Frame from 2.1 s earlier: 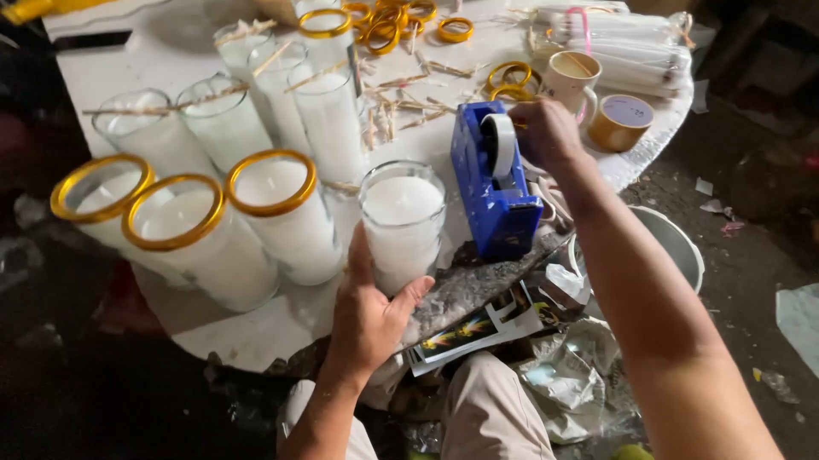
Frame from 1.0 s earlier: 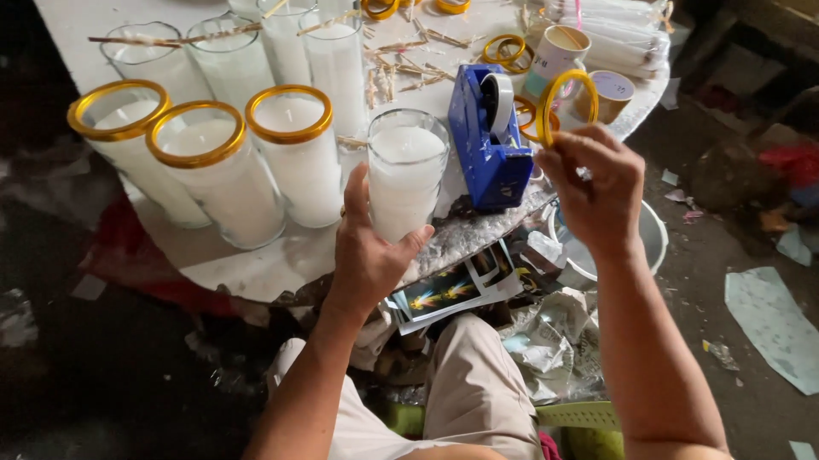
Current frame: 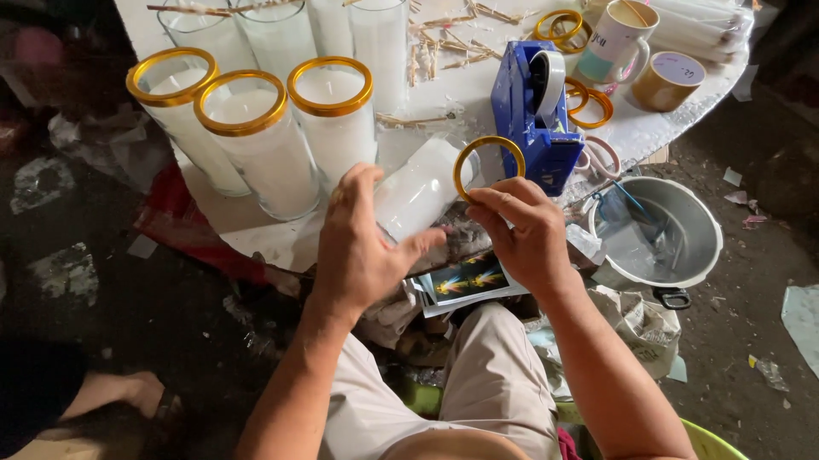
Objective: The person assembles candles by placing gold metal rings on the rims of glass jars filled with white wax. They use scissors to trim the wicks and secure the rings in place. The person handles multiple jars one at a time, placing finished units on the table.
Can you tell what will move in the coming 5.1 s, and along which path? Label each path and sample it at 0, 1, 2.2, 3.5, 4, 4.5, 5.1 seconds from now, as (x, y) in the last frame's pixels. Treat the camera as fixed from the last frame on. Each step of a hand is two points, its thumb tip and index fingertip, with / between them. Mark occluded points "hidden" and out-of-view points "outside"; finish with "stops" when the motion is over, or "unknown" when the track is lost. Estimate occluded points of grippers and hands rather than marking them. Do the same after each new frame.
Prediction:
glass jar candle with white wax: (420, 189) (401, 191) (394, 194) (388, 203) (391, 201) (428, 174) (424, 174)
gold metal ring: (489, 170) (416, 190) (479, 136) (430, 167) (482, 110) (548, 66) (492, 105)
left hand: (447, 228)/(383, 168) (410, 238)/(355, 189) (407, 233)/(337, 184) (403, 250)/(329, 183) (399, 249)/(325, 184) (452, 206)/(387, 107) (447, 201)/(381, 105)
right hand: (471, 204)/(469, 194) (430, 223)/(405, 228) (460, 170)/(452, 160) (422, 213)/(406, 216) (470, 145)/(463, 143) (539, 129)/(520, 137) (476, 159)/(458, 161)

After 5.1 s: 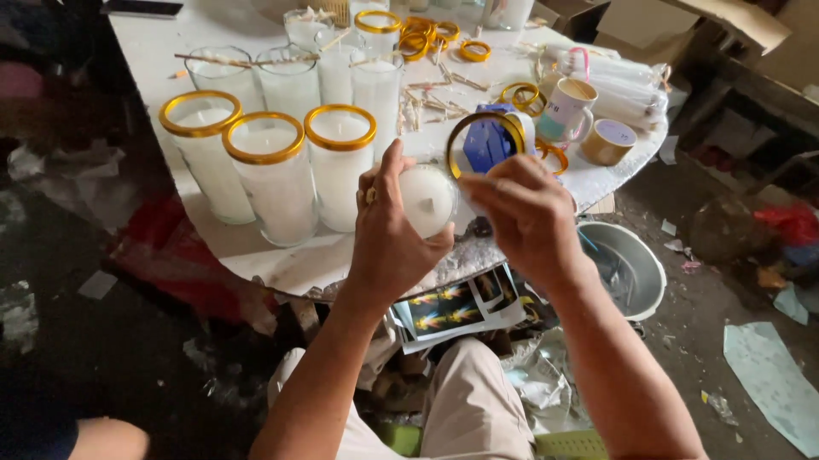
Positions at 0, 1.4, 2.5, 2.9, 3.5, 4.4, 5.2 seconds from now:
glass jar candle with white wax: (426, 201) (414, 216) (398, 230) (399, 228) (401, 255) (382, 288) (451, 211)
gold metal ring: (485, 146) (473, 165) (438, 204) (406, 214) (411, 236) (438, 224) (494, 157)
left hand: (444, 225)/(394, 143) (422, 251)/(386, 190) (404, 286)/(363, 224) (395, 291)/(363, 226) (409, 302)/(361, 256) (365, 336)/(387, 316) (475, 274)/(431, 213)
right hand: (472, 187)/(458, 188) (464, 190)/(453, 192) (434, 242)/(423, 247) (411, 245)/(416, 265) (429, 267)/(397, 261) (451, 251)/(429, 257) (508, 195)/(502, 181)

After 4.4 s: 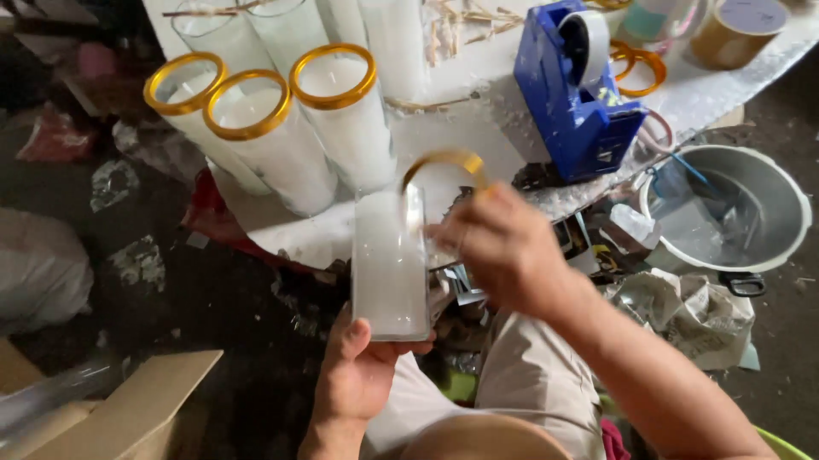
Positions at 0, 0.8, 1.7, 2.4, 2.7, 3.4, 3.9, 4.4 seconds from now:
glass jar candle with white wax: (390, 262) (474, 160) (466, 123) (475, 144) (472, 133) (424, 110) (460, 115) (461, 125)
gold metal ring: (444, 187) (536, 75) (470, 80) (481, 100) (475, 91) (422, 75) (462, 77) (465, 76)
left hand: (364, 323)/(400, 291) (498, 243)/(448, 165) (498, 166)/(418, 70) (505, 164)/(448, 73) (506, 149)/(439, 65) (459, 171)/(379, 111) (487, 172)/(415, 112) (652, 165)/(652, 139)
right hand: (461, 221)/(432, 231) (555, 128)/(545, 109) (490, 107)/(486, 103) (500, 128)/(498, 131) (502, 123)/(489, 85) unknown

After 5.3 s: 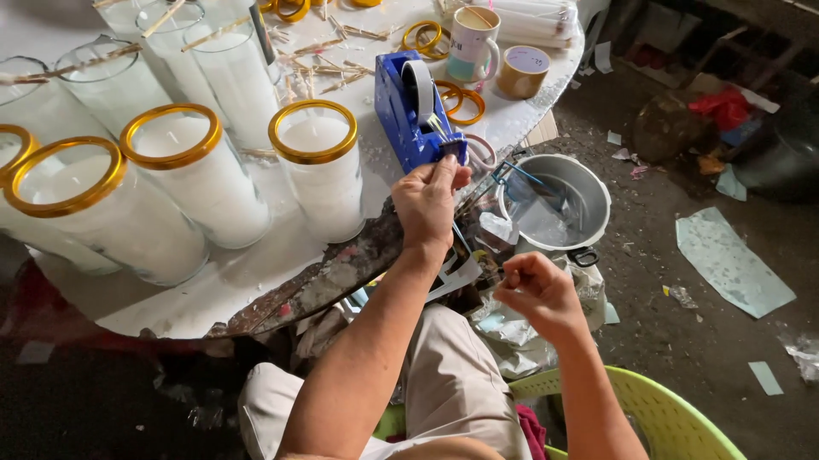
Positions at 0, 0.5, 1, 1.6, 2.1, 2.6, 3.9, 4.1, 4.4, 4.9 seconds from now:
glass jar candle with white wax: (321, 172) (321, 172) (321, 172) (321, 172) (321, 172) (327, 166) (316, 216) (312, 211) (316, 219) (314, 218)
gold metal ring: (312, 130) (312, 130) (312, 130) (312, 130) (312, 130) (315, 129) (308, 172) stops
left hand: (456, 154)/(467, 165) (455, 166)/(461, 177) (453, 201)/(444, 197) (386, 218)/(391, 218) (251, 164)/(261, 157) (356, 179)/(246, 108) (338, 225)/(331, 142) (329, 224)/(330, 146) (324, 235)/(320, 126) (324, 224)/(334, 148)
right hand: (499, 295)/(507, 270) (490, 238)/(495, 214) (457, 164)/(446, 138) (406, 226)/(384, 193) (444, 215)/(443, 176) (424, 225)/(415, 192) (377, 245)/(381, 257) (353, 172)/(362, 160) (318, 195)/(310, 175) (381, 214)/(376, 227)

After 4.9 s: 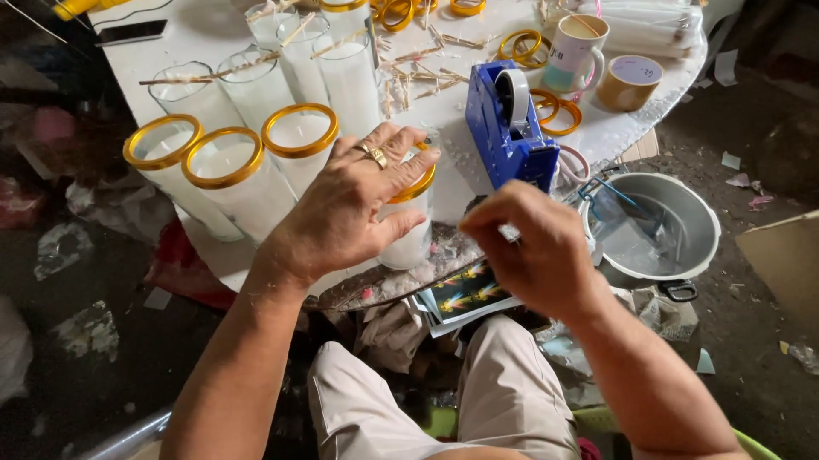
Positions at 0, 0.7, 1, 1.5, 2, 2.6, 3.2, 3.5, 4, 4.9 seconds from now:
glass jar candle with white wax: (406, 215) (407, 203) (411, 194) (413, 179) (412, 180) (412, 180) (412, 180) (412, 180) (412, 180) (422, 172)
gold metal ring: (403, 172) (404, 164) (407, 154) (410, 139) stops
left hand: (417, 221)/(436, 153) (431, 223)/(377, 115) (434, 205)/(379, 122) (434, 195)/(370, 118) (571, 211)/(567, 187) (566, 196)/(574, 203) (538, 217)/(533, 199) (510, 219)/(506, 201) (335, 193)/(345, 191) (461, 171)/(362, 126)
right hand: (475, 216)/(470, 228) (467, 149)/(457, 123) (435, 151)/(431, 113) (455, 161)/(469, 110) (555, 126)/(575, 87) (590, 188)/(598, 169) (557, 181)/(545, 146) (524, 206)/(518, 164) (542, 221)/(525, 190) (494, 246)/(491, 216)

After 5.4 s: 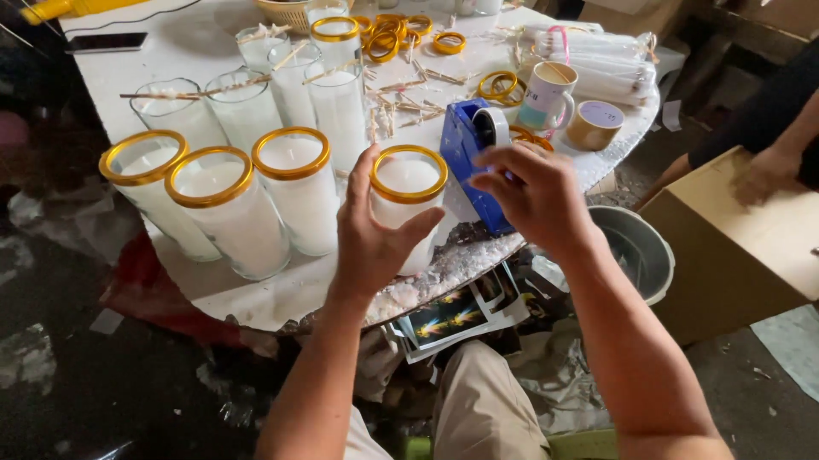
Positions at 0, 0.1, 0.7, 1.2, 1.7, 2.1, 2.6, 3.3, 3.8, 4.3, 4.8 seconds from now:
glass jar candle with white wax: (407, 212) (408, 219) (398, 210) (404, 219) (411, 228) (407, 225) (371, 185) (334, 164) stops
gold metal ring: (408, 174) (410, 183) (396, 175) (403, 181) (413, 190) (409, 188) (371, 142) (331, 123) stops
glass jar candle with wick stick: (339, 112) (339, 112) (339, 112) (339, 112) (339, 112) (339, 112) (339, 112) (341, 90) (417, 122) (410, 207) (399, 183)
left hand: (438, 214)/(370, 145) (435, 232)/(383, 150) (433, 217)/(360, 147) (428, 235)/(377, 148) (442, 246)/(380, 153) (434, 238)/(373, 149) (352, 258)/(329, 240) (349, 252)/(332, 238) (365, 256)/(329, 218) (369, 246)/(372, 211) (389, 247)/(342, 190)
right hand: (471, 175)/(472, 163) (449, 174)/(435, 159) (451, 247)/(442, 237) (435, 189)/(447, 166) (459, 171)/(440, 150) (442, 182)/(431, 152) (377, 205)/(398, 167) (369, 107)/(345, 79) (439, 105)/(447, 89) (431, 199)/(441, 175) (417, 164)/(425, 154)

